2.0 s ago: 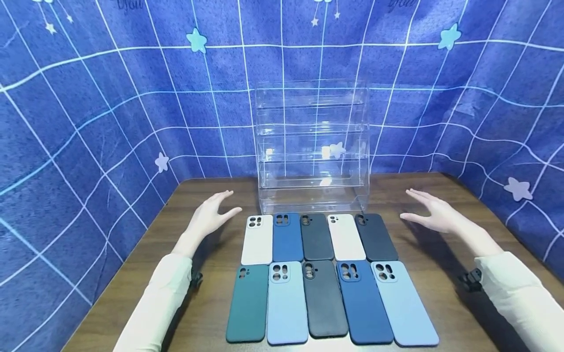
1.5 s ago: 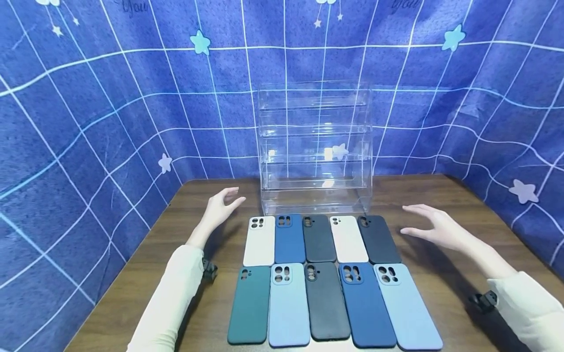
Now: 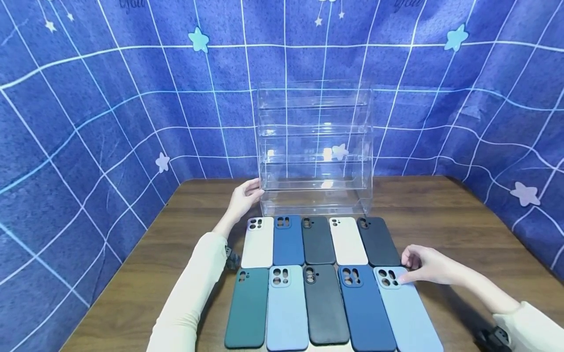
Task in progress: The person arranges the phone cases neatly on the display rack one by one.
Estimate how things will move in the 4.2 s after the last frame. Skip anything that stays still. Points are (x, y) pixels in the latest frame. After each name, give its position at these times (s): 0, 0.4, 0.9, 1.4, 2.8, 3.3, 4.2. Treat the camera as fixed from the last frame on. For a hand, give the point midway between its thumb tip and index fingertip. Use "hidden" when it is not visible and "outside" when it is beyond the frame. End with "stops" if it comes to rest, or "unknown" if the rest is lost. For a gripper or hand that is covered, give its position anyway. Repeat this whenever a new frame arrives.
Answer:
light blue phone case: (407, 309) (416, 309) (434, 308) (431, 299) (417, 264) (414, 254) (412, 236)
right hand: (397, 272) (403, 272) (420, 272) (420, 262) (418, 240) (413, 226) (415, 207)

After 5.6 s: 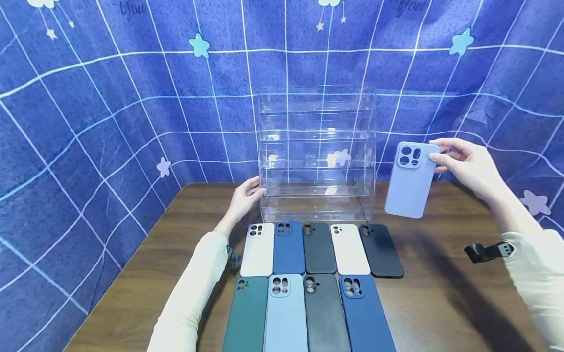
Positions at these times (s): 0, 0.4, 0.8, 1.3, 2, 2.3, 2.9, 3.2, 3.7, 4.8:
light blue phone case: (412, 180) (408, 160) (399, 138) (384, 113) (368, 86) (362, 77) (351, 61) (348, 64) (339, 76) (331, 76)
right hand: (423, 150) (422, 130) (413, 110) (402, 86) (389, 62) (382, 54) (369, 38) (363, 41) (354, 49) (338, 81)

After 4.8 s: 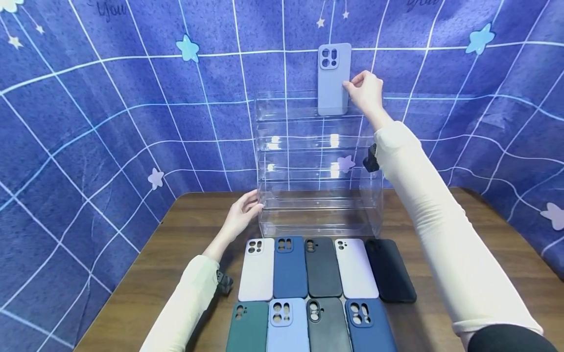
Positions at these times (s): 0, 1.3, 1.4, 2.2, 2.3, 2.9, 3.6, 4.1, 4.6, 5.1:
right hand: (342, 83) (352, 77) (354, 77) (363, 96) (364, 98) (371, 128) (371, 167) (372, 198) (368, 234) (366, 264)

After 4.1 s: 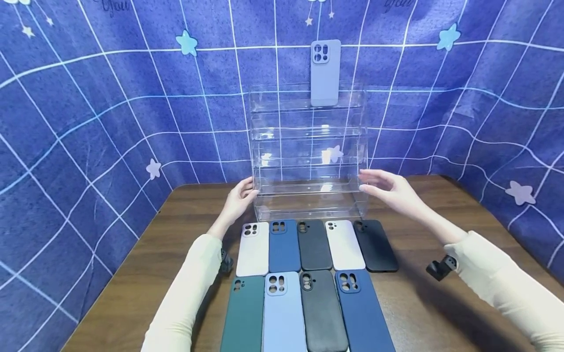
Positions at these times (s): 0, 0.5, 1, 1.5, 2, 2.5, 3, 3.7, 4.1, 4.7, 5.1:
dark blue phone case: (364, 313) (364, 313) (364, 313) (364, 313) (367, 317) (367, 317) (367, 319) (368, 316) (368, 307) (366, 298) (366, 290)
right hand: (356, 179) (352, 211) (351, 237) (351, 266) (356, 272) (357, 283) (359, 288) (366, 284) (361, 269) (359, 260) (360, 251)

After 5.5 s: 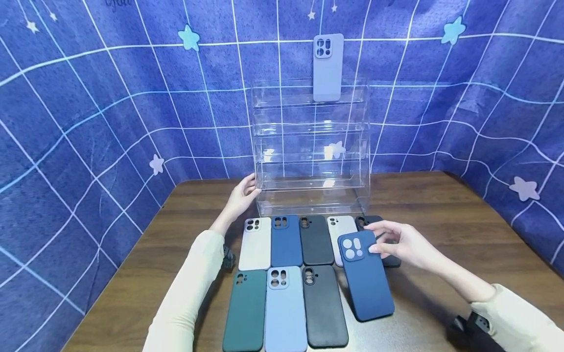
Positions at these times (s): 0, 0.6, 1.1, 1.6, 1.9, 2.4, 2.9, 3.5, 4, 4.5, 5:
dark blue phone case: (365, 276) (365, 265) (362, 242) (355, 221) (353, 206) (351, 184) (347, 157) (341, 131) (334, 108) (324, 93) (316, 79)
right hand: (361, 239) (363, 231) (365, 209) (360, 188) (359, 175) (359, 153) (356, 125) (351, 100) (344, 79) (334, 64) (326, 50)

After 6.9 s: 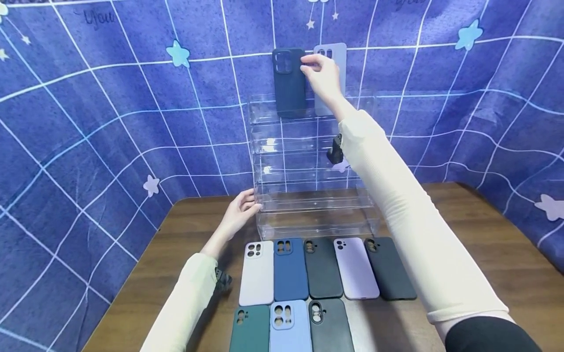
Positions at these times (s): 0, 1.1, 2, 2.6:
right hand: (296, 64) (292, 91) (304, 86) (326, 93)

